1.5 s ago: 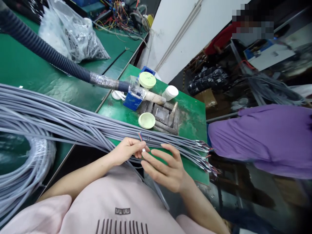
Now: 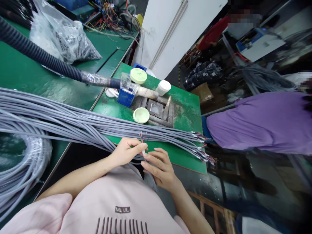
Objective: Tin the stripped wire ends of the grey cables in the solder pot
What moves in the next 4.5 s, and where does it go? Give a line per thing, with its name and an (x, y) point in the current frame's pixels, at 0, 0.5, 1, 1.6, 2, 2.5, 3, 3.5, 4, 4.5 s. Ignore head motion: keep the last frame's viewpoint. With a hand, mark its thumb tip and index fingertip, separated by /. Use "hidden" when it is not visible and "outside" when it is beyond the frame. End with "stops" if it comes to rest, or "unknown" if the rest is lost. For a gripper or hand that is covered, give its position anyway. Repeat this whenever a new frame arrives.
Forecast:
grey cable with stripped wire ends: (151, 178) (141, 167) hidden hidden hidden hidden hidden hidden hidden hidden
grey cable with stripped wire ends: hidden hidden hidden hidden (164, 142) (161, 157) (156, 162) (154, 160) (157, 164) (163, 172)
left hand: (148, 144)/(146, 156) (143, 141)/(144, 138) (142, 146)/(142, 142) (142, 145)/(141, 143) (152, 137)/(151, 135) (157, 141)/(157, 139) (158, 148)/(154, 149) (151, 135)/(147, 133) (149, 134)/(144, 135) (150, 142)/(147, 142)
right hand: (148, 167)/(140, 164) (182, 192)/(176, 186) (137, 164)/(132, 161) (146, 156)/(141, 154) (195, 144)/(186, 143) (159, 163)/(151, 160) (154, 156)/(150, 158) (149, 151)/(146, 151) (150, 150)/(145, 145) (152, 141)/(149, 141)

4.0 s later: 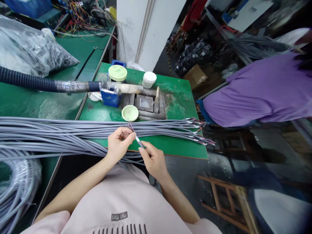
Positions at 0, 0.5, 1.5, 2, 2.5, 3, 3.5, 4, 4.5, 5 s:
grey cable with stripped wire ends: (148, 162) (155, 169) (158, 151) (157, 149) (165, 143) (165, 142) (165, 143) (167, 145) (162, 150) (158, 149)
left hand: (135, 133)/(131, 135) (138, 141)/(135, 142) (121, 136)/(123, 136) (122, 136)/(125, 137) (114, 133)/(115, 132) stops
right hand: (140, 148)/(136, 144) (139, 140)/(137, 140) (133, 112)/(134, 114) (130, 112)/(130, 114) (150, 100)/(151, 102) (149, 101)/(149, 102) (150, 101)/(149, 103) (150, 101)/(151, 103) (142, 108)/(144, 111) (131, 112)/(130, 114)

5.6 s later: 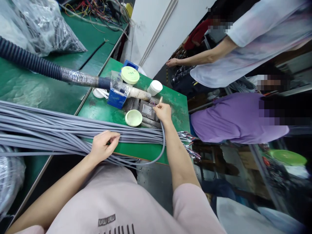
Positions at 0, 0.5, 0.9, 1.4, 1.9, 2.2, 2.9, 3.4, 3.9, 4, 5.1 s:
grey cable with stripped wire ends: (163, 151) (164, 151) (156, 166) (153, 179) (148, 176) (145, 181) (159, 179) (177, 160) (175, 158) (177, 158) (165, 164)
left hand: (118, 138)/(120, 137) (118, 137)/(120, 137) (129, 139)/(128, 134) (136, 141)/(137, 140) (147, 148)/(148, 151) (150, 163)/(150, 166) (138, 134)/(143, 135) (116, 139)/(119, 137) stops
right hand: (155, 108)/(154, 109) (155, 108)/(155, 110) (141, 130)/(142, 132) (140, 144)/(138, 132) (148, 147)/(142, 138) (153, 154)/(139, 149) (142, 153)/(140, 148) (154, 117)/(148, 116) (151, 116)/(145, 114) (152, 116)/(146, 114) (139, 121)/(136, 119)

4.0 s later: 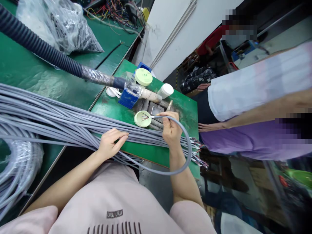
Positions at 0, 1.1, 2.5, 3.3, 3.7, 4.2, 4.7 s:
grey cable with stripped wire ends: (187, 162) (174, 167) (178, 143) (180, 147) (175, 153) (177, 154) (168, 184)
left hand: (126, 137)/(129, 135) (127, 137)/(130, 136) (126, 137)/(130, 136) (127, 137)/(130, 136) (126, 138)/(130, 136) (126, 138)/(130, 136) (158, 139)/(161, 140)
right hand: (164, 117)/(158, 116) (151, 121)/(147, 119) (175, 104)/(171, 104) (174, 107)/(172, 106) (169, 112)/(167, 110) (170, 113)/(168, 110) (160, 157)/(154, 150)

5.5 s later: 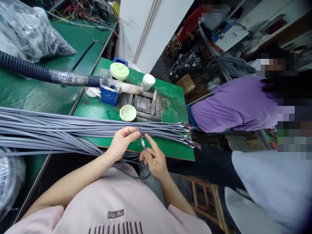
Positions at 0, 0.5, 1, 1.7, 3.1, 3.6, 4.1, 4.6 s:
grey cable with stripped wire ends: (148, 170) (146, 170) (144, 168) (149, 159) (161, 142) (165, 143) (171, 154) (179, 181)
left hand: (141, 133)/(138, 135) (139, 133)/(136, 136) (139, 132)/(137, 134) (143, 133)/(140, 135) (137, 137)/(139, 137) (136, 138)/(139, 137) (137, 139)/(140, 138) (138, 140)/(141, 138)
right hand: (144, 151)/(144, 135) (144, 149)/(142, 135) (141, 151)/(139, 136) (143, 130)/(143, 134) (148, 105)/(148, 107) (156, 110)/(154, 109) (165, 125)/(162, 117) (179, 152)/(174, 146)

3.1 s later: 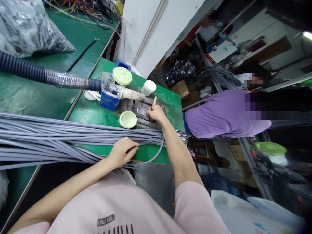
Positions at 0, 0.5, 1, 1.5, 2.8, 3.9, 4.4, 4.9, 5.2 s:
grey cable with stripped wire ends: (160, 150) (168, 157) (174, 170) (178, 195) hidden hidden hidden hidden hidden
grey cable with stripped wire ends: hidden hidden hidden hidden (164, 169) (157, 184) (157, 185) (161, 178) (158, 170)
left hand: (138, 148)/(140, 147) (137, 148)/(140, 147) (138, 149)/(140, 148) (138, 150)/(141, 148) (158, 155)/(157, 148) (153, 139)/(150, 139) (152, 140)/(147, 140) (155, 145)/(150, 145) (151, 143)/(147, 143)
right hand: (149, 112)/(148, 114) (160, 122)/(157, 120) (169, 139)/(166, 130) (179, 164)/(174, 156) (163, 168)/(157, 160) (151, 161)/(145, 163) (151, 160)/(145, 160) (154, 145)/(150, 141) (155, 146)/(150, 144)

